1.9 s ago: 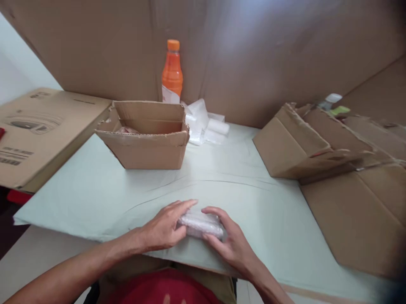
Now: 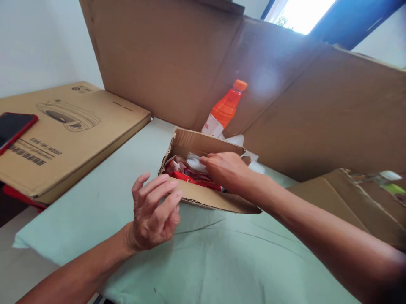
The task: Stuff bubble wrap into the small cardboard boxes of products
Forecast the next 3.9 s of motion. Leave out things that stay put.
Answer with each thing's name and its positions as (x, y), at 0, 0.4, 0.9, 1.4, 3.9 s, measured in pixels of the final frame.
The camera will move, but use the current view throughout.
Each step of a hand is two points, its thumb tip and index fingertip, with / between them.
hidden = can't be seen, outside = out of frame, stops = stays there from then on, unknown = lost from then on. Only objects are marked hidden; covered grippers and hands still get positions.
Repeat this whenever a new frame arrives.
small cardboard box of red snack packets: (203, 173) (204, 174) (227, 188) (207, 213) (170, 111)
bubble wrap piece: (197, 163) (205, 165) (227, 176) (206, 192) hidden
left hand: (172, 203)/(184, 196) (163, 190)/(145, 155) (198, 212)/(188, 182) (173, 269)/(151, 212) unknown
right hand: (208, 168)/(205, 168) (274, 175)/(266, 170) (255, 214)/(253, 198) (241, 233)/(241, 205) (163, 201)/(165, 189)

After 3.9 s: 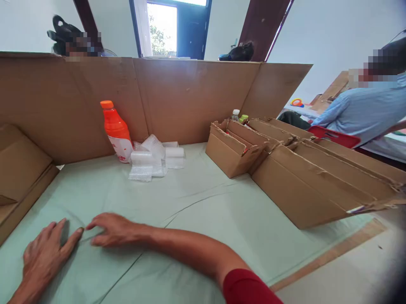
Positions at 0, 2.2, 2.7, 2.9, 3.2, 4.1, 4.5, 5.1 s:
small cardboard box of red snack packets: (233, 150) (121, 220) (124, 216) (125, 214) (116, 209) (111, 194) (108, 195) (108, 196)
long bubble wrap strip: (141, 162) (141, 162) (142, 159) (179, 159) (186, 179) (186, 179) (183, 180) (199, 210)
right hand: (89, 238)/(86, 227) (177, 211)/(169, 204) (154, 157)/(145, 154) (189, 166)/(190, 160) (209, 226)/(202, 224) (164, 212)/(159, 188) (184, 184)/(181, 184) outside

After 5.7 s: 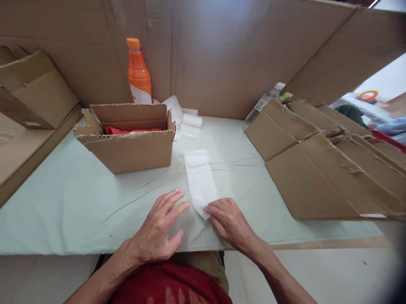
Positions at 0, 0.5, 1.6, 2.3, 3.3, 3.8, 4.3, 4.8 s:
long bubble wrap strip: (200, 182) (200, 196) (195, 182) (191, 190) (187, 211) (184, 206) (180, 211) (172, 110)
left hand: (177, 227)/(190, 206) (183, 240)/(197, 225) (181, 193)/(184, 193) (177, 203)/(182, 195) (176, 219)/(182, 205) (177, 212)/(166, 188) (177, 218)/(179, 188) (103, 156)/(104, 132)
right hand: (211, 213)/(203, 213) (193, 161)/(186, 158) (207, 222)/(197, 213) (210, 216)/(201, 209) (200, 221)/(195, 211) (193, 211)/(189, 204) (190, 211)/(187, 208) (178, 101)/(173, 95)

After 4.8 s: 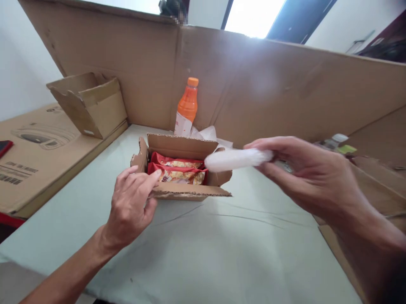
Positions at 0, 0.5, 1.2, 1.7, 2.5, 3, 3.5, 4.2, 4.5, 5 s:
small cardboard box of red snack packets: (180, 169) (181, 168) (181, 167) (176, 166) (178, 191) (64, 149) (39, 133) (54, 136) (61, 137) (61, 137)
long bubble wrap strip: (236, 159) (207, 169) (178, 177) (182, 188) (188, 201) hidden hidden hidden hidden hidden
small cardboard box of purple-white tissue packs: outside outside outside outside outside outside outside outside outside (352, 282)
left hand: (149, 189)/(164, 170) (148, 190)/(162, 173) (152, 188)/(164, 167) (148, 191)/(142, 171) unknown
right hand: (256, 157)/(249, 149) (215, 164)/(205, 168) (188, 176)/(184, 183) (204, 197)/(206, 178) (203, 222)/(205, 203) (140, 189)/(135, 173) (143, 192)/(135, 181) outside/(145, 300) outside/(343, 293) unknown

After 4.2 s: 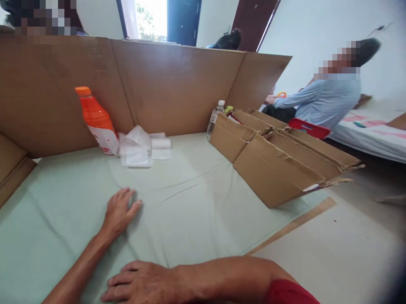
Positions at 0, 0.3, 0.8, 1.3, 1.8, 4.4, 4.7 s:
small cardboard box of purple-white tissue packs: (276, 173) (276, 173) (230, 182) (183, 192) (135, 201) hidden hidden
thin bubble wrap sheet: (138, 139) (138, 139) (138, 139) (138, 139) (138, 139) (138, 139) (147, 132)
left hand: (139, 201)/(135, 192) (225, 266)/(224, 234) outside/(225, 277) (137, 279)/(148, 244) (108, 247)/(104, 225) unknown
right hand: outside (233, 204)/(226, 198) unknown

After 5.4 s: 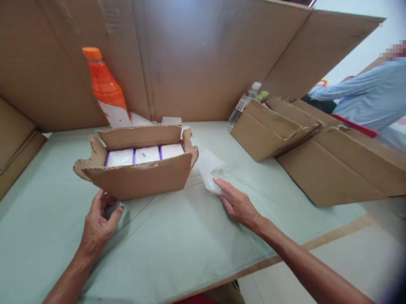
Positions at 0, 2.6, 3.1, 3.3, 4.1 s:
small cardboard box of purple-white tissue packs: (141, 165) hidden (143, 157) (153, 145) (154, 145)
thin bubble wrap sheet: (211, 171) (194, 113) stops
folded bubble wrap sheet: (151, 136) (151, 136) (151, 136) (151, 136) (159, 219)
right hand: (224, 195)/(210, 182) (218, 187)/(213, 174) (179, 182)/(176, 163) (192, 167)/(190, 151) (174, 255)/(164, 247)

